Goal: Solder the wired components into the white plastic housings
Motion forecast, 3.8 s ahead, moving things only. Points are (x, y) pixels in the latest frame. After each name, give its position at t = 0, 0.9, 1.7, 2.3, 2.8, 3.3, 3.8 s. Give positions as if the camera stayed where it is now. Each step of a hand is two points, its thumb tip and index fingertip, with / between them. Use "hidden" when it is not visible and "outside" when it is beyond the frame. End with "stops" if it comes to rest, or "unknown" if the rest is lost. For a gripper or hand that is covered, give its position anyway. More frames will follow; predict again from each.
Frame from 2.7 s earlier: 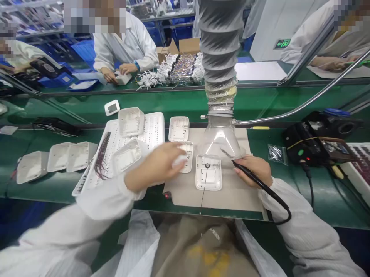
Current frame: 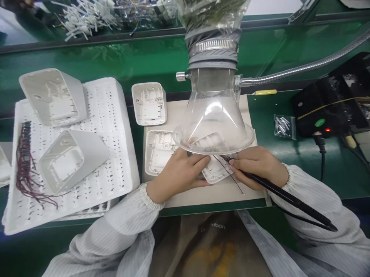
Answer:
black soldering iron: (251, 175) (251, 181) (247, 182) (253, 169) (248, 177) stops
left hand: (213, 181)/(210, 159) (215, 181)/(213, 161) (213, 180)/(212, 162) (215, 182)/(214, 149) (213, 182)/(217, 142) stops
right hand: (233, 167)/(237, 174) (230, 167)/(241, 179) (228, 169)/(236, 177) (235, 167)/(239, 171) (225, 171)/(228, 174) (226, 169)/(230, 175) (226, 168)/(232, 173)

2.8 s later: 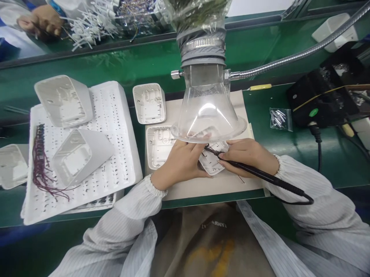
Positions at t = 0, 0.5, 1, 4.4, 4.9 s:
black soldering iron: (243, 165) (243, 165) (244, 164) (250, 140) (237, 153)
left hand: (212, 175)/(213, 135) (211, 174)/(211, 135) (211, 174)/(211, 135) (47, 124)/(51, 114) (42, 127)/(57, 115)
right hand: (221, 161)/(225, 164) (222, 159)/(227, 165) (222, 158)/(229, 164) (231, 137)/(232, 135) (224, 146)/(222, 147)

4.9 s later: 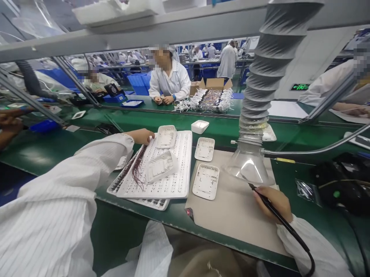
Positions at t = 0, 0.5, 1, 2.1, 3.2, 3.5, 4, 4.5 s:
black soldering iron: (266, 202) (261, 199) (263, 203) (271, 208) (266, 218) (266, 223) (265, 229) (264, 230)
white plastic housing: (206, 181) (206, 181) (206, 181) (228, 201) (231, 203) stops
small round wired component: hidden (138, 133) (209, 177) (228, 194) stops
left hand: (148, 144)/(154, 140) (142, 130)/(138, 131) (205, 179)/(211, 178) (228, 195)/(231, 190) (233, 227)/(234, 198) (232, 220)/(234, 198) (232, 218)/(234, 198) (234, 218)/(234, 199)
right hand: (255, 193)/(254, 193) (252, 192)/(251, 191) (252, 197)/(251, 195) (256, 199)/(256, 199) (253, 210)/(261, 222) (249, 211)/(256, 224) (248, 215)/(261, 230) (247, 215)/(255, 227)

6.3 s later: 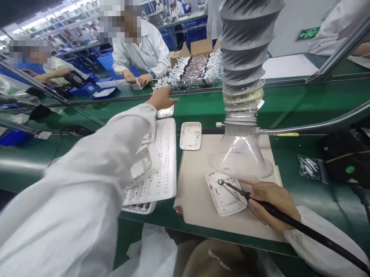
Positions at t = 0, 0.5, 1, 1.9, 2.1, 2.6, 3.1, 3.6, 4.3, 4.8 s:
black soldering iron: (266, 206) (265, 202) (260, 204) (254, 202) (253, 201) (252, 202) (251, 201) (251, 201) (266, 192) (258, 188)
white plastic housing: (226, 192) (226, 192) (226, 192) (224, 191) (223, 191) (224, 191) (223, 191) (224, 191) (225, 192) (224, 205)
white plastic housing: (166, 110) hidden hidden (157, 138) stops
small round wired component: (221, 182) (221, 182) (221, 182) (218, 181) (219, 182) (219, 182) (218, 182) (218, 182) (217, 183) (214, 200)
right hand: (253, 201)/(251, 204) (251, 199)/(250, 200) (246, 202)/(248, 205) (236, 199)/(238, 201) (235, 198)/(238, 201) (235, 197)/(239, 203) (235, 196)/(240, 205) (235, 194)/(242, 205) (253, 187)/(253, 189) (244, 187)/(242, 179)

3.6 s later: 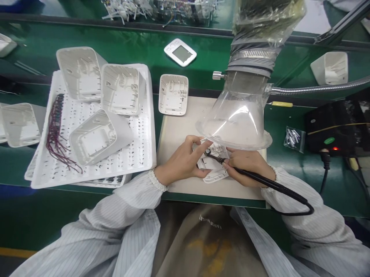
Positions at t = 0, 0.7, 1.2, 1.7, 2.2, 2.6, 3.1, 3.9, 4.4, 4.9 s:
black soldering iron: (243, 171) (260, 163) (250, 158) (251, 162) (251, 184) (247, 184) (245, 185) (247, 182) (260, 164) (266, 160)
white plastic housing: (213, 162) (215, 162) (212, 174) (213, 172) (212, 171) (212, 173) stops
small round wired component: (208, 152) (206, 153) (201, 170) (204, 168) (204, 168) (204, 168) (205, 168) (206, 168) (205, 168) (205, 171)
left hand: (211, 171)/(214, 141) (210, 183)/(211, 144) (193, 183)/(200, 170) (198, 182)/(206, 170) (200, 182)/(204, 169) (201, 182)/(204, 169) (201, 182)/(204, 169) (202, 181)/(205, 169) (201, 182)/(204, 169) (195, 185)/(197, 172)
right hand: (226, 164)/(232, 175) (247, 157)/(246, 159) (236, 157)/(234, 149) (234, 161)/(232, 154) (233, 187)/(232, 186) (230, 187)/(229, 187) (229, 184)/(230, 190) (230, 184)/(231, 188) (250, 161)/(252, 161) (249, 154)/(246, 151)

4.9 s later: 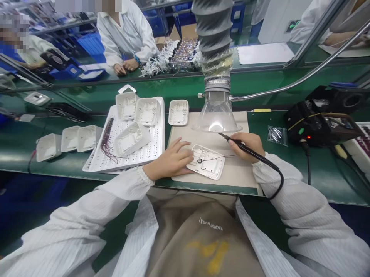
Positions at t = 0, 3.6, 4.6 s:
black soldering iron: (243, 146) (231, 148) (234, 151)
white plastic housing: (268, 84) (268, 84) (198, 151)
right hand: (229, 143)/(228, 141) (220, 142)/(218, 139) (220, 144)/(217, 140)

